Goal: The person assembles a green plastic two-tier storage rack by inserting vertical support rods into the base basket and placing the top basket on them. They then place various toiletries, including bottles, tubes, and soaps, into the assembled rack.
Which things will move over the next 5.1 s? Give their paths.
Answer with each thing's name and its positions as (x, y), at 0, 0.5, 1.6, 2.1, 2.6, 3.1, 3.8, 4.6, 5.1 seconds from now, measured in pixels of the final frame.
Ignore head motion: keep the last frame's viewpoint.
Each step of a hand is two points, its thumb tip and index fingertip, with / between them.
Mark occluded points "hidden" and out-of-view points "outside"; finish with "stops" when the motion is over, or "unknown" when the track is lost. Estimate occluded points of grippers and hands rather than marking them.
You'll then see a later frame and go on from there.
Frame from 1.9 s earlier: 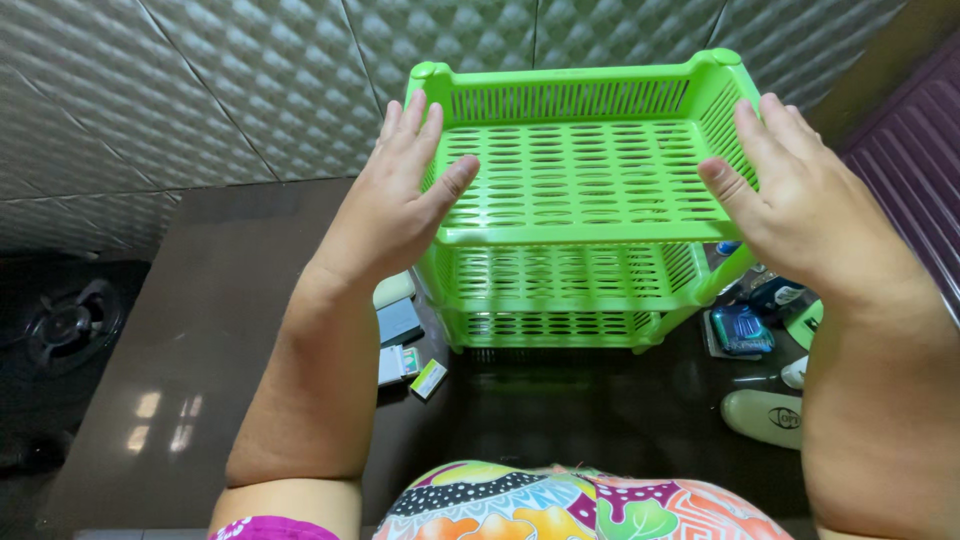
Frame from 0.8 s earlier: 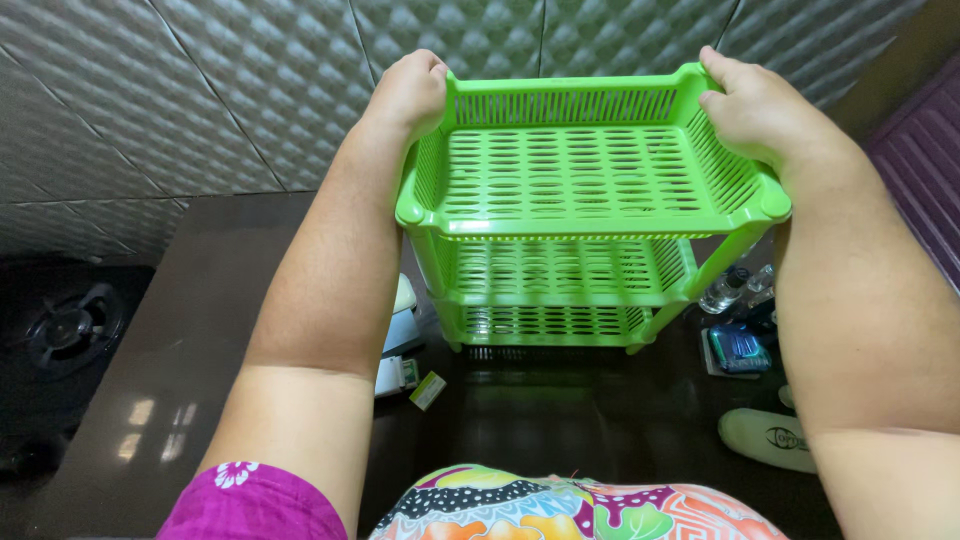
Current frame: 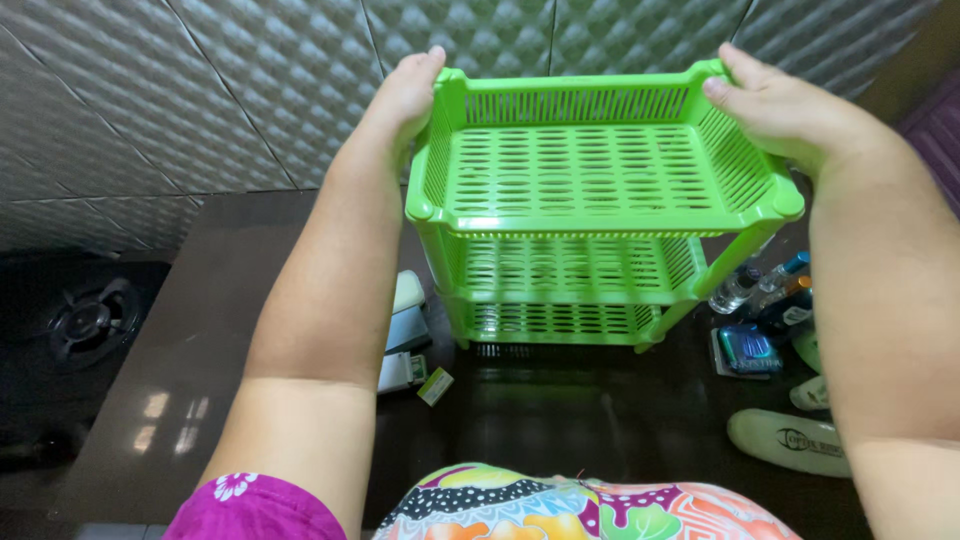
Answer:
clear glass perfume bottle with silver cap: (734, 291) (734, 291) (734, 291) (734, 291) (734, 291) (710, 292) (755, 135) (720, 160) (720, 160)
green Vaseline lotion bottle: (807, 348) (807, 348) (807, 348) (807, 348) (807, 348) (807, 348) (807, 348) (807, 348) (841, 320)
left hand: (439, 48)/(452, 66) (480, 122)/(445, 83) (417, 140)/(391, 88) (529, 317)/(539, 300) (520, 325)/(527, 315) (556, 307)/(564, 292) (586, 298)/(575, 278) (581, 295)/(571, 277) (577, 293)/(566, 275)
right hand: (711, 82)/(730, 43) (704, 140)/(736, 87) (855, 116)/(851, 83) (779, 292)/(781, 273) (722, 280)/(738, 254) (693, 293)/(717, 255) (726, 152)/(763, 50) (927, 165)/outside (843, 323)/(881, 303)

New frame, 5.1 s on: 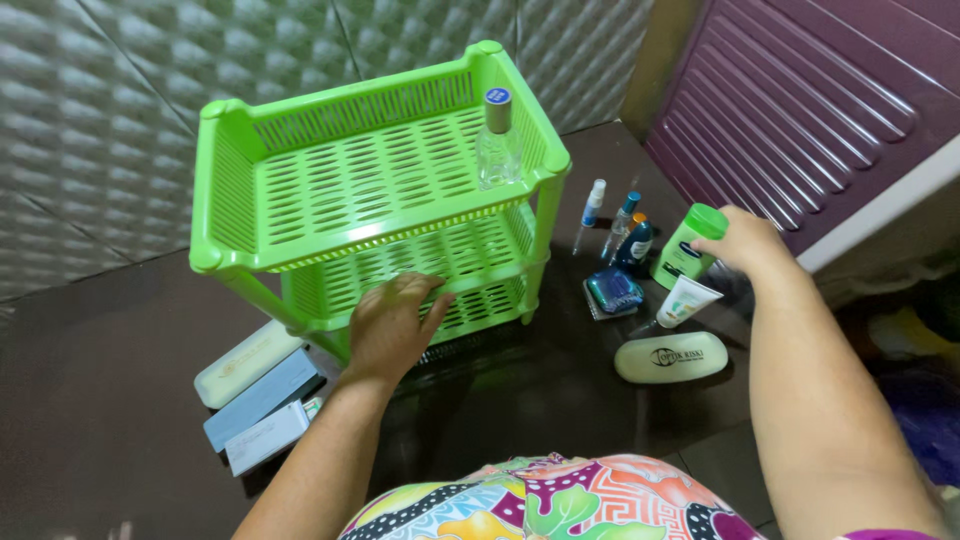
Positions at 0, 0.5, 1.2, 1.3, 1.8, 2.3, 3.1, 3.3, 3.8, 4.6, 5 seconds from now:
green Vaseline lotion bottle: (689, 247) (757, 55) (447, 52) stops
dark teal Rexona deodorant: (636, 245) (636, 245) (636, 245) (636, 245) (636, 245) (643, 252) (701, 50) (529, 52) (454, 151) (446, 139) (446, 139)
slim clear vial with teal cap: (619, 224) (619, 224) (619, 224) (619, 224) (619, 224) (619, 224) (619, 224) (619, 224) (619, 224) (619, 224) (638, 208)
right hand: (693, 248)/(716, 223) (744, 129)/(779, 99) (517, 69)/(518, 39) (517, 72)/(516, 42) (547, 62)/(541, 32) (648, 249)/(644, 226) (702, 120)/(719, 73) (568, 77)/(572, 15) (464, 157)/(455, 119) (625, 165)/(647, 136) (623, 209)/(647, 196)

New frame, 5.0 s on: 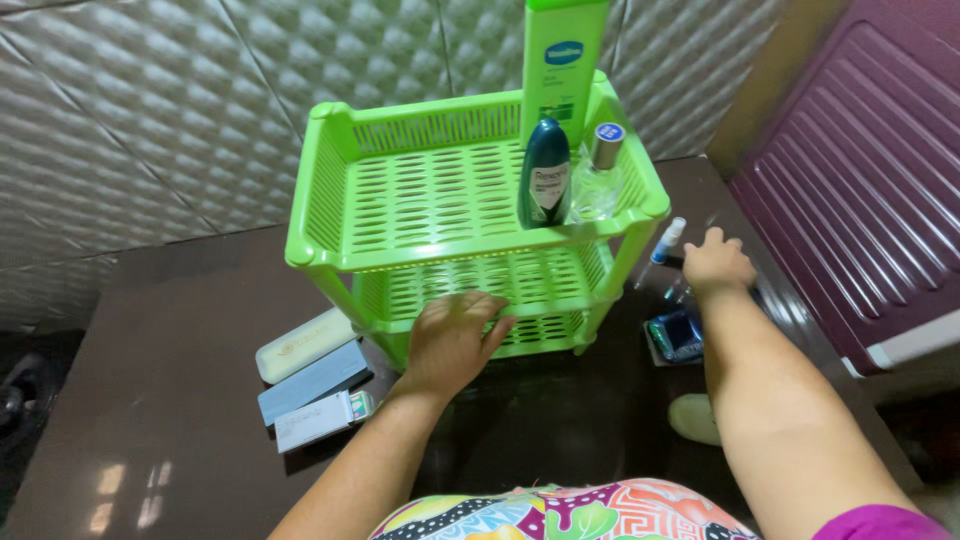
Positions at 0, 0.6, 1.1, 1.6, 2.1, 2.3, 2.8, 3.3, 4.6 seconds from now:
slim clear vial with teal cap: (712, 254) (756, 230) (528, 38) (505, 131) (503, 128) (505, 126) (512, 131) (537, 108) (536, 123)
slim clear vial with orange cap: (714, 269) (742, 254) (540, 76) (518, 134) (525, 114) (529, 111) (565, 101) (592, 104) (587, 116)
small white and blue spray bottle: (667, 240) (667, 240) (667, 240) (667, 240) (667, 240) (667, 240) (667, 240) (667, 240) (781, 129)
left hand: (513, 318)/(500, 305) (516, 322)/(506, 306) (522, 304)/(513, 279) (510, 149)/(488, 113) (518, 152)/(503, 139) (514, 147)/(503, 137) (526, 155)/(515, 140) (535, 145)/(527, 121) (442, 333)/(448, 318)
right hand: (688, 245)/(716, 235) (766, 227)/(789, 220) (569, 39)/(571, 14) (528, 141)/(511, 118) (539, 132)/(499, 97) (552, 115)/(508, 84) (584, 119)/(553, 106) (600, 89)/(580, 61) (773, 140)/(809, 93)

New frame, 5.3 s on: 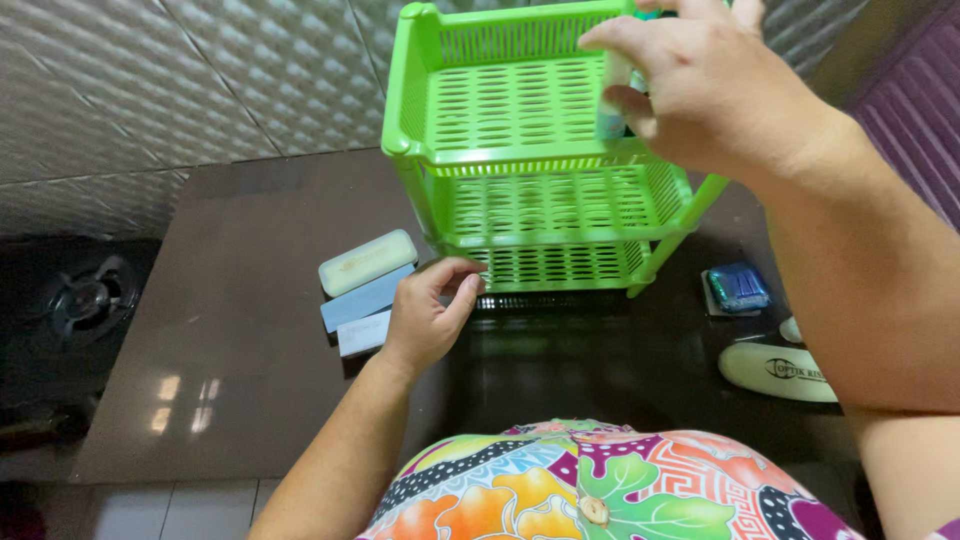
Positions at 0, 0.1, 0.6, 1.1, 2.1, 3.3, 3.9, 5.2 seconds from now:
small white and blue spray bottle: (615, 93) (623, 88) (619, 72) stops
shiny blue packet: (737, 288) (737, 288) (737, 288) (712, 291) (674, 295) (487, 175) stops
white cream tube: (790, 330) (790, 330) (790, 330) (790, 330) (790, 330) (790, 330) (812, 290) (602, 167)
left hand: (472, 279)/(476, 269) (454, 284)/(457, 274) (458, 293)/(462, 286) (517, 320)/(520, 309) (515, 330)/(516, 321) (526, 292)/(529, 282) (532, 283)/(533, 276) (561, 92)/(603, 101)
right hand: (613, 98)/(598, 45) (618, 96)/(612, 37) (875, 110)/(866, 99) (697, 267)/(727, 228) (659, 314)/(673, 278) (472, 194)/(496, 146) (813, 278)/(855, 234) (705, 208)/(702, 189)

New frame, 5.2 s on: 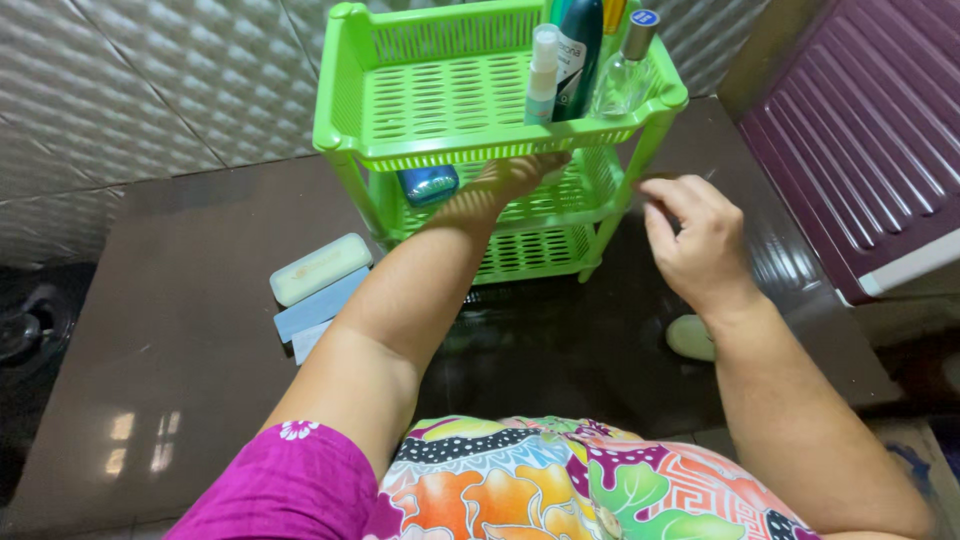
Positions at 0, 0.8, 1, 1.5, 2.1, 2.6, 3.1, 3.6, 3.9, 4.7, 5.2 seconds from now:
oval glasses case with black logo: (693, 337) (706, 333) (613, 300) (488, 243) hidden hidden hidden hidden hidden hidden hidden
small white and blue carton: (309, 342) (309, 342) (309, 342) (309, 342) (309, 342) (335, 319) (413, 300) (524, 207) (545, 171) (532, 185) (527, 206)
left hand: (512, 100)/(552, 108) (491, 220)/(487, 180) (391, 260)/(395, 246) (341, 319)/(341, 304) (338, 341)/(333, 326) (358, 360)/(349, 312) (437, 341)/(429, 288) (537, 248)/(529, 186) (548, 213)/(541, 155) (554, 193)/(547, 150) (550, 189)/(527, 147)
right hand: (646, 203)/(642, 186) (717, 363)/(713, 317) (621, 337)/(623, 284) (504, 253)/(505, 213) (501, 247)/(500, 219) (498, 274)/(497, 245) (468, 304)/(480, 262) (568, 233)/(590, 185) (575, 191)/(594, 156) (582, 188)/(576, 165) (561, 213)/(566, 197)

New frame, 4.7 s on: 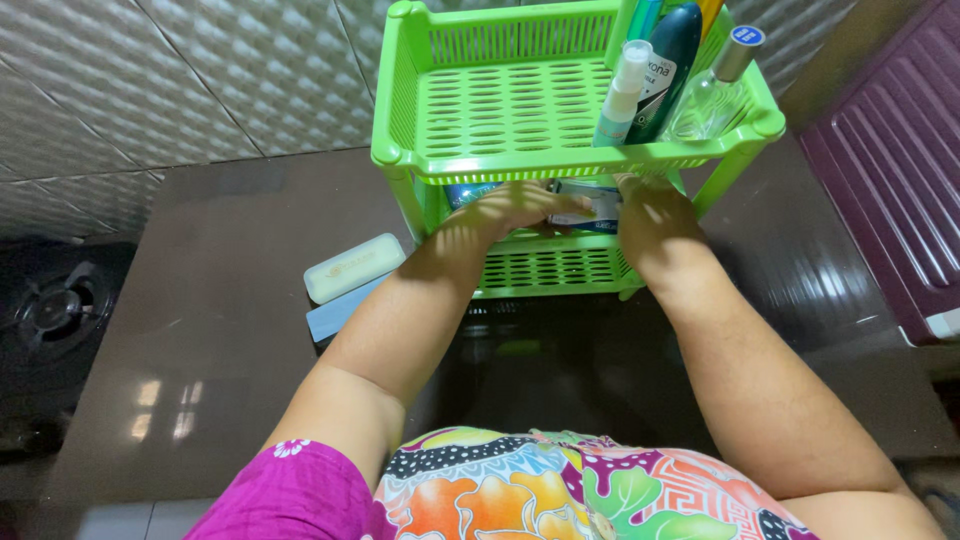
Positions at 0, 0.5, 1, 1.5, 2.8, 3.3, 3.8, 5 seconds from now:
small white and blue carton: (583, 206) (576, 226) (554, 235) (560, 225) stops
small green printed carton: (387, 333) (387, 333) (397, 336) (390, 339) (578, 204) (605, 208) (624, 207) (624, 207)
long light blue box: (341, 315) (341, 315) (341, 315) (341, 315) (341, 315) (341, 315) (373, 304) (546, 265)
left hand: (595, 208)/(588, 160) (590, 202)/(568, 157) (402, 358)/(388, 318) (387, 360)/(374, 329) (572, 220)/(559, 183) (520, 323)/(530, 300) (371, 339)/(332, 301) (526, 289)/(508, 247)
right hand: (623, 202)/(617, 178) (597, 227)/(604, 209) (584, 233)/(577, 225) (525, 317)/(519, 301) (607, 222)/(589, 190) (605, 231)/(594, 203) (571, 260)/(563, 246) (582, 255)/(590, 236)

